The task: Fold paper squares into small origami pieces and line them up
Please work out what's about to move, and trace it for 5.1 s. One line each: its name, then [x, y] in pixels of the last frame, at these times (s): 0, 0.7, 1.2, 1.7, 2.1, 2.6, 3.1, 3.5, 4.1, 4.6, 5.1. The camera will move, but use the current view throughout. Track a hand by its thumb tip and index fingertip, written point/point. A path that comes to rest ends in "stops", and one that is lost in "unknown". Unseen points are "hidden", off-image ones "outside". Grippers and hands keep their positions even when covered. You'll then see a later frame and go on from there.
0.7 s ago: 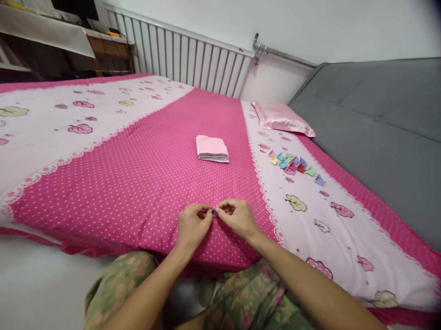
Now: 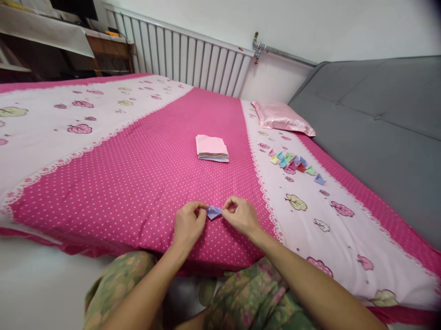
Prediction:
left hand: [202, 210]/[207, 208] [211, 219]/[210, 215] [210, 212]/[210, 212] [208, 211]/[209, 212] [209, 210]/[211, 211] [211, 204]/[212, 215] unknown
right hand: [225, 211]/[224, 211] [222, 212]/[215, 211] [217, 211]/[215, 215] [218, 213]/[214, 213] [217, 214]/[215, 213] [216, 213]/[213, 210] [213, 214]/[212, 213] [213, 212]/[212, 213] [216, 211]/[214, 211] [214, 211]/[212, 211] [218, 213]/[212, 209]

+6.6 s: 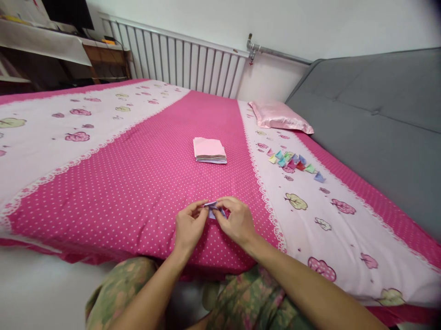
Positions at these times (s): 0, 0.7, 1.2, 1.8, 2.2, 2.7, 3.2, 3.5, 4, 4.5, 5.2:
left hand: [209, 207]/[209, 202] [212, 205]/[213, 208] [212, 206]/[213, 207] [211, 207]/[210, 206] [210, 207]/[206, 205] [209, 206]/[205, 203] [211, 213]/[209, 210] [211, 213]/[210, 213] [213, 212]/[211, 213] unknown
right hand: [217, 210]/[214, 209] [214, 212]/[211, 214] [214, 212]/[212, 214] [214, 213]/[211, 211] [213, 214]/[209, 209] [218, 210]/[221, 202] [220, 213]/[218, 205] [219, 212]/[217, 210] [218, 210]/[215, 208] [215, 217]/[210, 213] [220, 209]/[218, 208]

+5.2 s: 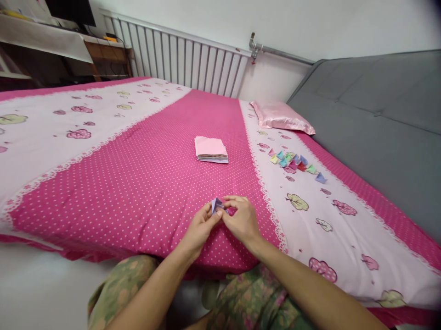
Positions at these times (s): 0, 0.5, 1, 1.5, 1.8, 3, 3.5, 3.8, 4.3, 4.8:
small purple origami piece: [217, 206] [212, 211] [211, 210] [205, 202] [215, 193] [316, 170] [316, 171] [318, 177] stops
left hand: [223, 212]/[224, 202] [217, 210]/[220, 204] [219, 209]/[220, 205] [212, 202]/[211, 198] [208, 200]/[209, 196] unknown
right hand: [221, 208]/[219, 207] [219, 214]/[214, 210] [219, 212]/[213, 209] [210, 214]/[209, 208] [222, 199]/[219, 197] [316, 173]/[312, 171] [318, 170]/[319, 169] [332, 168]/[331, 164] [256, 153]/[255, 149] [219, 157]/[218, 149]

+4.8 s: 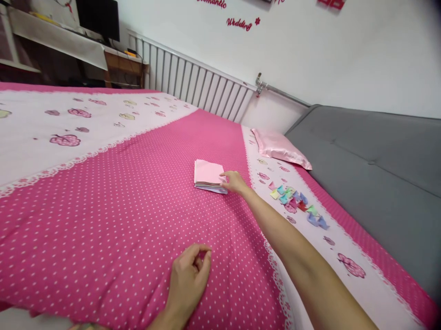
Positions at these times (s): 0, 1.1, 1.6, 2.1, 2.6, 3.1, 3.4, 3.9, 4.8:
pink paper square: [209, 172] [210, 172] [210, 171] [211, 204] [219, 263] [213, 239] [213, 244] [214, 247] [215, 263]
left hand: [207, 253]/[212, 255] [209, 254]/[212, 257] [208, 254]/[213, 257] [181, 234]/[178, 222] [209, 260]/[214, 237] [215, 256]/[219, 231] [216, 255]/[214, 227] [195, 234]/[189, 213] [201, 241]/[203, 238]
right hand: [221, 185]/[220, 176] [222, 184]/[219, 180] [222, 179]/[219, 181] [231, 219]/[223, 215] [227, 286]/[226, 273] [203, 238]/[208, 220] [212, 238]/[216, 222] [238, 230]/[241, 222] [235, 253]/[232, 237]

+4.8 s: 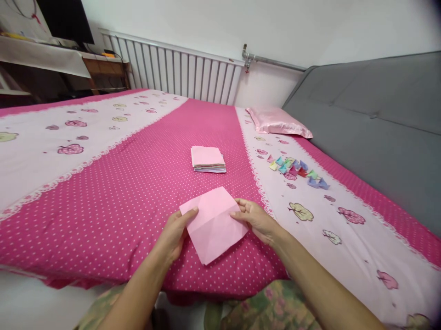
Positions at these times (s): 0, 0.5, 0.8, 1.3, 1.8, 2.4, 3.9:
pink paper square: [214, 224] [214, 227] [214, 228] [211, 236] [219, 225] [224, 247] [229, 240]
left hand: [200, 211]/[203, 210] [207, 213]/[209, 200] [206, 204]/[220, 203] [211, 213]/[225, 206] [214, 215]/[222, 212] [228, 241]/[228, 242] [222, 232]/[228, 229]
right hand: [231, 215]/[228, 204] [226, 218]/[218, 209] [218, 221]/[212, 214] [209, 227]/[218, 212] [218, 217]/[219, 212] [220, 223]/[222, 220] [228, 208]/[227, 211]

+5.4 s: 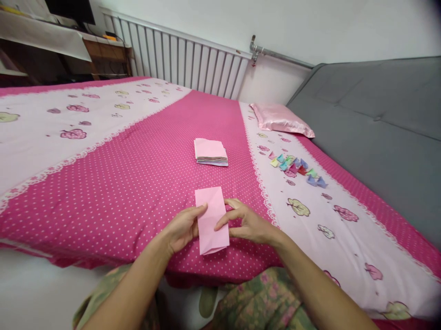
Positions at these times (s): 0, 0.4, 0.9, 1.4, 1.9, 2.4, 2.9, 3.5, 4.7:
pink paper square: [212, 220] [197, 196] [201, 197] [206, 200] [205, 196] [205, 198] [206, 199] [207, 190] [225, 206]
left hand: [210, 206]/[218, 208] [187, 192]/[195, 187] [191, 193]/[201, 187] [207, 203]/[212, 195] [212, 204]/[220, 201] [221, 212]/[223, 206] [220, 212]/[222, 208] [209, 198]/[212, 199] [207, 209]/[213, 196]
right hand: [222, 235]/[214, 229] [225, 223]/[220, 188] [221, 226]/[206, 206] [225, 218]/[212, 210] [225, 205]/[224, 208] [224, 205]/[229, 213] [224, 205]/[234, 201] [225, 203]/[225, 197] [228, 210]/[228, 199]

